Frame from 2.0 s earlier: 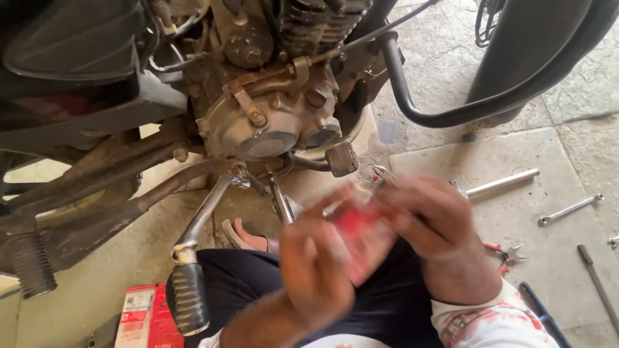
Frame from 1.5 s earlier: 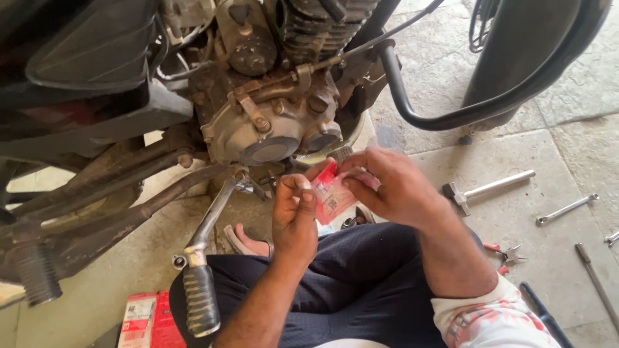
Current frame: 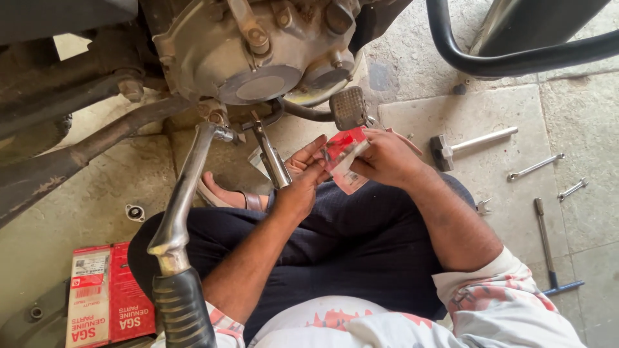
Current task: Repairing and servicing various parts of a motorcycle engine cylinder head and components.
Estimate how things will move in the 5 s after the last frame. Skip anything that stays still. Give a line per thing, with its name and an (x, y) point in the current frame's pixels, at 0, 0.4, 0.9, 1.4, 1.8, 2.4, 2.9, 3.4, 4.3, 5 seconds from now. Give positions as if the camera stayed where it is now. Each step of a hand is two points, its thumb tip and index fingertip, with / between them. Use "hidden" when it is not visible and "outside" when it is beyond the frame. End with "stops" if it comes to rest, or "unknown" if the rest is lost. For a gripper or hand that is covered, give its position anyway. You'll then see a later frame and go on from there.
red and clear plastic parts packet: (346, 158) (345, 154) (342, 149) (335, 155) (334, 156) (330, 158) (330, 158) (328, 163) (289, 123) (289, 123)
left hand: (324, 160)/(326, 138) (322, 156)/(324, 134) (320, 153)/(320, 132) (314, 151)/(310, 128) (317, 154)/(309, 130) (319, 164)/(308, 130) (320, 162)/(307, 128) (305, 161)/(293, 129) (306, 134)/(316, 132) (312, 134)/(330, 127)
right hand: (348, 165)/(341, 152) (346, 162)/(340, 145) (339, 160)/(332, 144) (334, 167)/(327, 153) (332, 166)/(327, 153) (336, 167)/(335, 154) (337, 168)/(331, 157) (341, 158)/(337, 146) (330, 143)/(330, 146) (330, 142)/(327, 135)

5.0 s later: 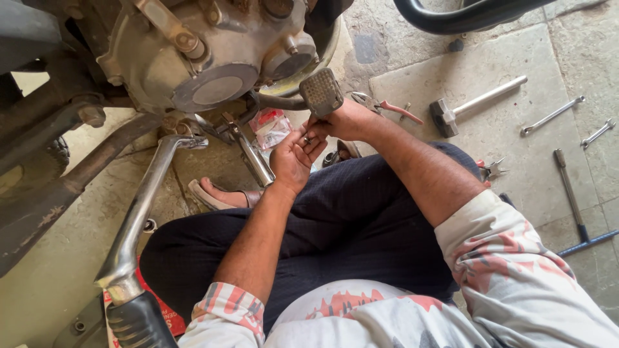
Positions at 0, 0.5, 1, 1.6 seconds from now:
left hand: (296, 129)/(314, 120) (300, 134)/(299, 121) (294, 127)/(294, 116) (299, 128)/(297, 125)
right hand: (314, 135)/(311, 129) (336, 121)/(331, 121) (329, 113)/(323, 96) (321, 113)/(305, 78)

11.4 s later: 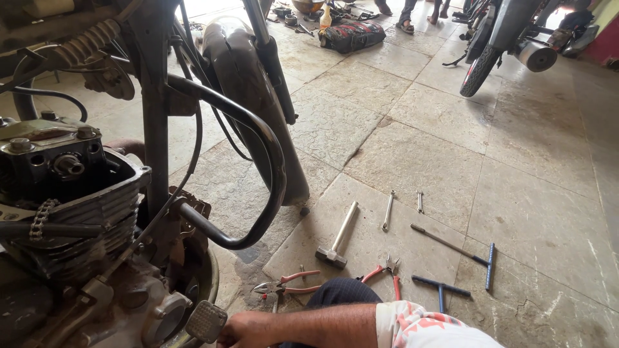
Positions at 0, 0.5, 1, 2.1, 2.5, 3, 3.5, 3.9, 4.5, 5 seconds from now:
small metal screw with nut: hidden hidden hidden (234, 347) (233, 347) outside outside (237, 341) (173, 246) (105, 146)
right hand: outside/(224, 347) (223, 346)/(224, 345) (237, 341)/(235, 335) (242, 343)/(241, 342) (239, 339)/(245, 342) (237, 341)/(242, 346) (239, 339)/(248, 345) (242, 340)/(245, 342) (102, 154)/(125, 152) (101, 147)/(126, 149)

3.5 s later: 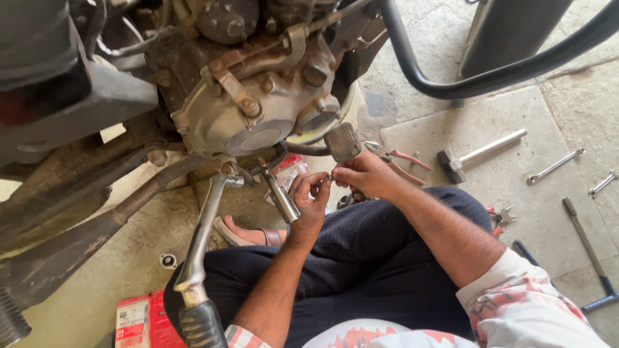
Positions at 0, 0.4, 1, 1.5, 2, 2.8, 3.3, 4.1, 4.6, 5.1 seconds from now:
small metal screw with nut: (329, 177) (333, 173) (350, 40) outside outside outside outside outside outside hidden
left hand: (330, 180)/(327, 176) (334, 179)/(331, 171) (312, 176)/(310, 172) (306, 181)/(304, 176) (305, 181)/(303, 176) (303, 182)/(302, 176) (306, 182)/(303, 177) stops
right hand: (335, 172)/(337, 182) (337, 175)/(336, 178) outside outside outside outside outside outside outside outside

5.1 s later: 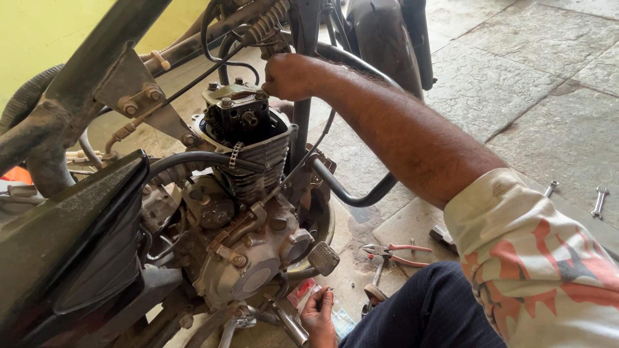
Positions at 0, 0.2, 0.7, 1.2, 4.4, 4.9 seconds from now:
right hand: (263, 89)/(277, 88) (266, 88)/(274, 87) (262, 89)/(275, 89) (266, 85)/(269, 81) (266, 80)/(265, 78) (265, 78)/(275, 77)

